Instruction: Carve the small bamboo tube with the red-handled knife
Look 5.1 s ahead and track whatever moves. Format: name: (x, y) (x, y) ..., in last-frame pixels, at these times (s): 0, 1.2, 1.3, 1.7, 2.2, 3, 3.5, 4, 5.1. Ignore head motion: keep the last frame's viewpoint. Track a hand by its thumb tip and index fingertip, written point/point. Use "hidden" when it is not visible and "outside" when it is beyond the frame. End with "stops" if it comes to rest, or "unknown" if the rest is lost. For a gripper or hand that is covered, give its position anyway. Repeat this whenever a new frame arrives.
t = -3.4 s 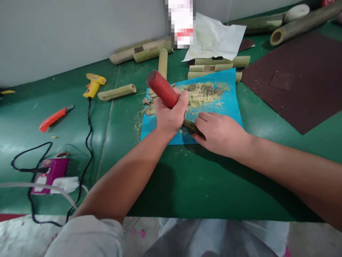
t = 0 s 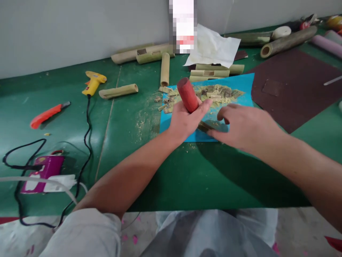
red-handled carving knife: (190, 101) (179, 97) (180, 98) (179, 97) stops
small dark green bamboo tube: (204, 127) (196, 124) (196, 123) (195, 124) (194, 125) (193, 127) stops
left hand: (213, 98)/(199, 114) (204, 91)/(191, 110) (205, 92)/(192, 110) (201, 95)/(188, 112) (205, 89)/(190, 109) (200, 94)/(187, 114) (201, 93)/(192, 111) (201, 93)/(186, 113) (201, 91)/(190, 110)
right hand: (213, 127)/(221, 123) (200, 129)/(202, 127) (199, 129)/(203, 126) (197, 130)/(201, 129) (198, 130)/(200, 130) (197, 134)/(202, 134) (196, 134)/(201, 133) (196, 132)/(200, 131) (194, 133)/(196, 131)

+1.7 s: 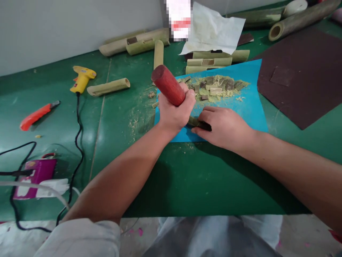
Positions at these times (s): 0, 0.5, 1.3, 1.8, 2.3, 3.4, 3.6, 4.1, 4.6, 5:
left hand: (198, 87)/(184, 108) (201, 80)/(186, 105) (196, 86)/(183, 110) (198, 85)/(188, 107) (197, 86)/(181, 109) (198, 82)/(186, 106) (202, 84)/(188, 105) (199, 84)/(186, 107) (194, 87)/(188, 103) (196, 88)/(186, 104)

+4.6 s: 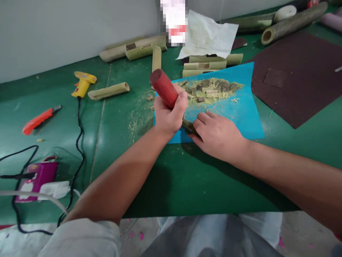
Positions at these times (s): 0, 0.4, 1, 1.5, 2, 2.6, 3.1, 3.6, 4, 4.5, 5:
red-handled carving knife: (168, 94) (167, 95) (166, 99) (163, 100) (159, 94) (164, 97) (167, 96) (163, 92) (164, 95) (157, 95) (164, 95)
left hand: (188, 91)/(184, 105) (190, 91)/(183, 107) (190, 96)/(183, 108) (188, 92)/(179, 109) (184, 86)/(178, 108) (190, 91)/(179, 108) (192, 88)/(180, 108) (184, 83)/(179, 104) (191, 88)/(179, 106) (179, 86)/(177, 106) (189, 89)/(178, 109)

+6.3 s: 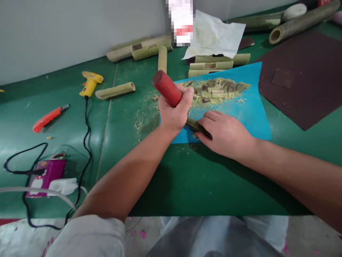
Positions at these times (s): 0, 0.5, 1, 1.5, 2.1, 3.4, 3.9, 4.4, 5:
left hand: (194, 87)/(186, 103) (199, 87)/(183, 110) (202, 89)/(187, 107) (196, 87)/(184, 107) (192, 84)/(185, 106) (195, 89)/(186, 108) (196, 83)/(182, 108) (198, 85)/(187, 105) (191, 79)/(183, 103)

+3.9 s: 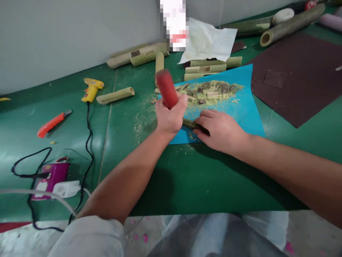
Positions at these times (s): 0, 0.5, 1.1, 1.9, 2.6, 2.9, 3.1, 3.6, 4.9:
red-handled carving knife: (169, 94) (168, 97) (164, 96) (167, 97) (159, 83) (153, 72) (175, 81) (236, 80) (217, 87)
small dark green bamboo tube: (189, 124) (188, 126) (188, 124) (189, 124) (188, 125) (189, 124) (192, 120) (192, 120) (196, 128)
left hand: (190, 87)/(178, 110) (191, 89)/(183, 107) (185, 84)/(179, 105) (189, 89)/(183, 107) (181, 72)/(179, 99) (181, 61)/(180, 86) (202, 81)/(197, 82) (192, 106)/(185, 90) (195, 131)/(194, 127)
right hand: (195, 131)/(196, 131) (195, 133)/(195, 131) (196, 130)/(196, 128) (196, 131)/(196, 131) (198, 127)/(195, 126) (200, 122)/(195, 109) (199, 121)/(201, 98) (211, 100)/(212, 90) (193, 92)/(202, 101)

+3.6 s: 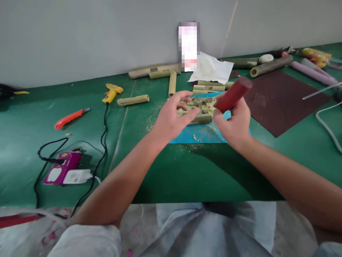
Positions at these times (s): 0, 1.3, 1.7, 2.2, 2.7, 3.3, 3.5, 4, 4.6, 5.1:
red-handled carving knife: (230, 98) (218, 101) (214, 103) (213, 105) (209, 100) (210, 98) (211, 98) (213, 97) stops
small dark green bamboo tube: (196, 119) (199, 132) (200, 131) (199, 131) (197, 130) (197, 130) (197, 130) (199, 132) (199, 129) (198, 128)
left hand: (199, 113)/(194, 101) (198, 134)/(196, 131) (198, 134)/(197, 130) (199, 134)/(198, 130) (198, 132)/(197, 129) (198, 132)/(194, 127) (199, 132)/(195, 128) (199, 133)/(196, 131) (197, 131)/(195, 127) (198, 130)/(195, 128)
right hand: (213, 109)/(214, 103) (201, 103)/(206, 110) (198, 106)/(203, 111) (196, 105)/(203, 115) (194, 103)/(198, 106) (196, 102)/(203, 110) (196, 100)/(205, 110) (200, 101)/(203, 111) (200, 93)/(205, 110) (199, 99)/(204, 109)

